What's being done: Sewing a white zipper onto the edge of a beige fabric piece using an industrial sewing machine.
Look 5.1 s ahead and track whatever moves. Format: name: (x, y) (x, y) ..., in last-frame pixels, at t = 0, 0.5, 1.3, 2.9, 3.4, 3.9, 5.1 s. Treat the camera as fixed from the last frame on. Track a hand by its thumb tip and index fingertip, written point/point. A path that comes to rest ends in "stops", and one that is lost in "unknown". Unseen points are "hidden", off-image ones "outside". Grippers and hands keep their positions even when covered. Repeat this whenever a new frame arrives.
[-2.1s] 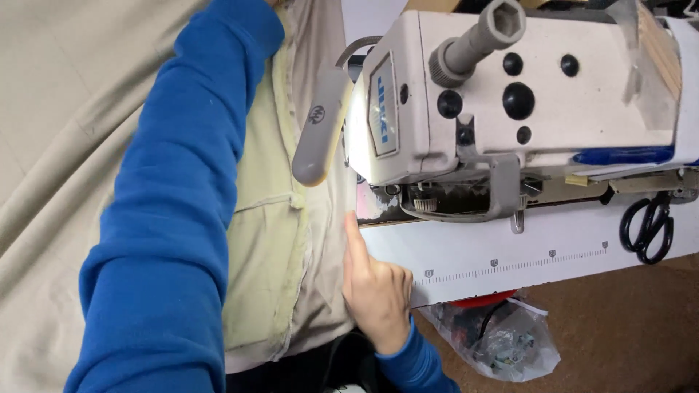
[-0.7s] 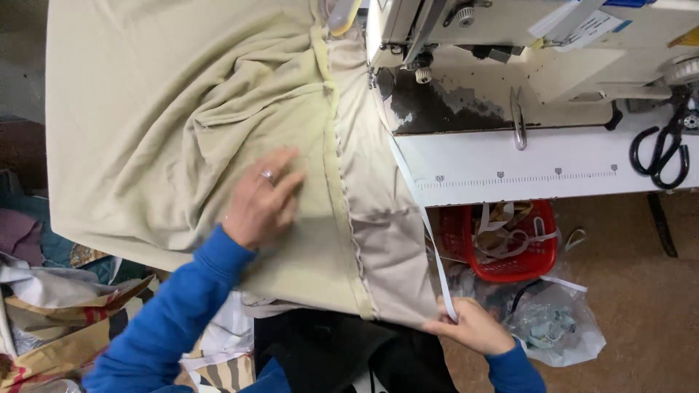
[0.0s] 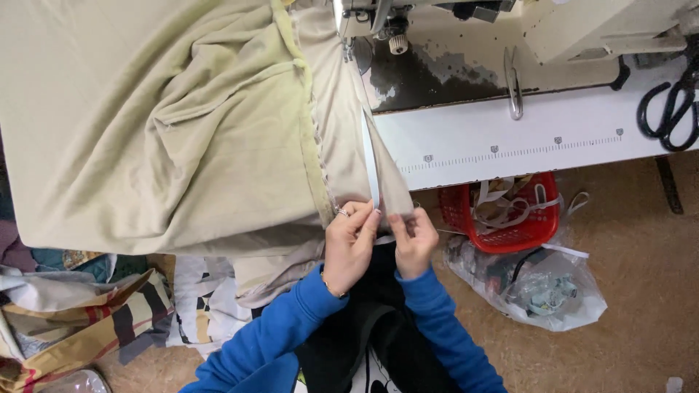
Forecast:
beige fabric piece: (197, 131) (204, 143) (196, 139) (242, 131) (254, 82) (224, 119) (210, 127)
white zipper tape: (370, 164) (393, 221) (411, 306) hidden hidden (365, 84) (478, 225)
left hand: (375, 211)/(379, 196) (395, 239)/(404, 235) (456, 234)/(473, 246) outside unknown
right hand: (392, 207)/(392, 208) (403, 217)/(399, 209) (407, 230)/(407, 221) (374, 209)/(359, 188) (354, 128)/(347, 102) (345, 88)/(361, 68) (480, 330)/(504, 320)

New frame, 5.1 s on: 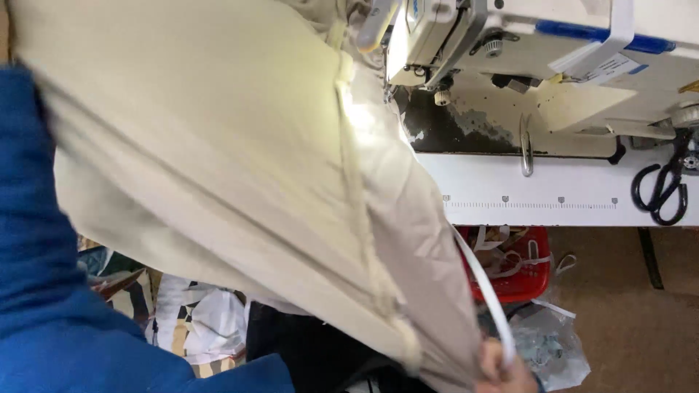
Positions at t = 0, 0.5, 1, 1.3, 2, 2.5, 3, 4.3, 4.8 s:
beige fabric piece: (251, 153) (240, 134) (238, 136) (241, 142) (258, 150) (253, 133) (259, 121) (241, 94) (314, 108)
white zipper tape: (481, 278) (420, 227) (386, 181) (400, 198) (418, 308) (414, 208) (406, 193) (435, 281) (417, 207)
right hand: (474, 384)/(499, 377) (444, 312)/(426, 318) (399, 237)/(390, 239) (408, 249)/(413, 242) (402, 248)/(400, 237) (425, 251)/(430, 236) (424, 251)/(418, 229) (388, 247)/(386, 220) (387, 158)/(385, 130)

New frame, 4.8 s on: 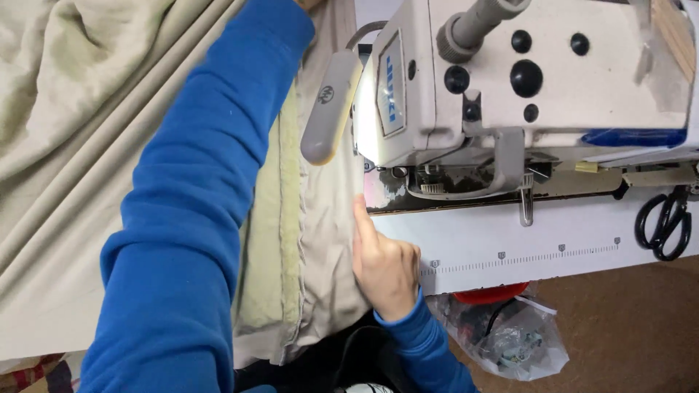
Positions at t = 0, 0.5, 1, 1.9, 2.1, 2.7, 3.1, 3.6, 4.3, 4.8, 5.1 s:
beige fabric piece: (257, 191) (223, 214) (140, 201) (191, 248) (165, 236) (173, 237) (175, 246) (178, 247) (164, 202) (171, 209) (168, 198)
white zipper tape: (401, 271) (378, 189) (360, 362) (404, 294) (404, 319) (386, 278) (396, 296) outside (398, 262) (395, 250) (392, 246)
right hand: (362, 230)/(357, 196) (359, 199)/(378, 167) outside (428, 370)/(420, 347) (421, 390)/outside (409, 309)/(404, 309) (414, 323)/(407, 307) (405, 315)/(400, 308) (414, 331)/(410, 319) (412, 328)/(406, 316) (411, 333)/(413, 315)

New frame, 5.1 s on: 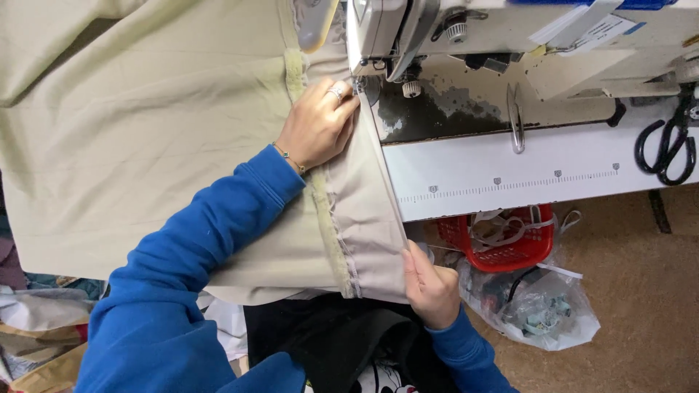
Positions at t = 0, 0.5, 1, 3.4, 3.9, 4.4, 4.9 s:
beige fabric piece: (197, 131) (209, 137) (211, 144) (196, 143) (233, 170) (192, 140) (200, 146)
white zipper tape: (388, 180) hidden hidden (376, 174) (392, 191) (407, 207) (378, 167)
left hand: (355, 105)/(356, 101) (375, 155)/(382, 147) (373, 211)/(386, 204) (18, 112)/(11, 127) (85, 41)/(69, 36) (270, 186)/(279, 180) (377, 225)/(378, 206)
right hand: (408, 257)/(410, 240) (410, 254)/(402, 230) (409, 256)/(398, 233) (331, 315)/(321, 301) unknown

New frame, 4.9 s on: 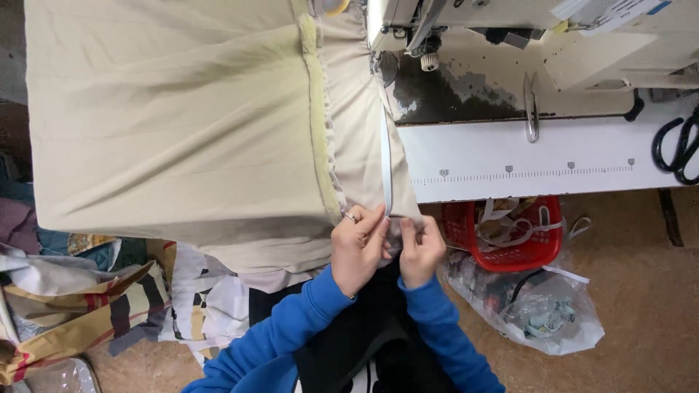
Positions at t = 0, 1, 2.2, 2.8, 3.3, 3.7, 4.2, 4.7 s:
beige fabric piece: (213, 131) (223, 146) (207, 122) (215, 63) (283, 88) (297, 107) (194, 104) (226, 106)
white zipper tape: (387, 164) (450, 331) hidden hidden hidden hidden (368, 235) (368, 235)
left hand: (383, 220)/(385, 202) outside (352, 48)/(361, 50) outside unknown
right hand: (404, 216)/(404, 217) (417, 231)/(415, 227) (411, 253)/(402, 231) (383, 234)/(383, 209) (375, 155)/(374, 127) (370, 103)/(371, 71) (289, 274)/(277, 255) (331, 253)/(337, 222)

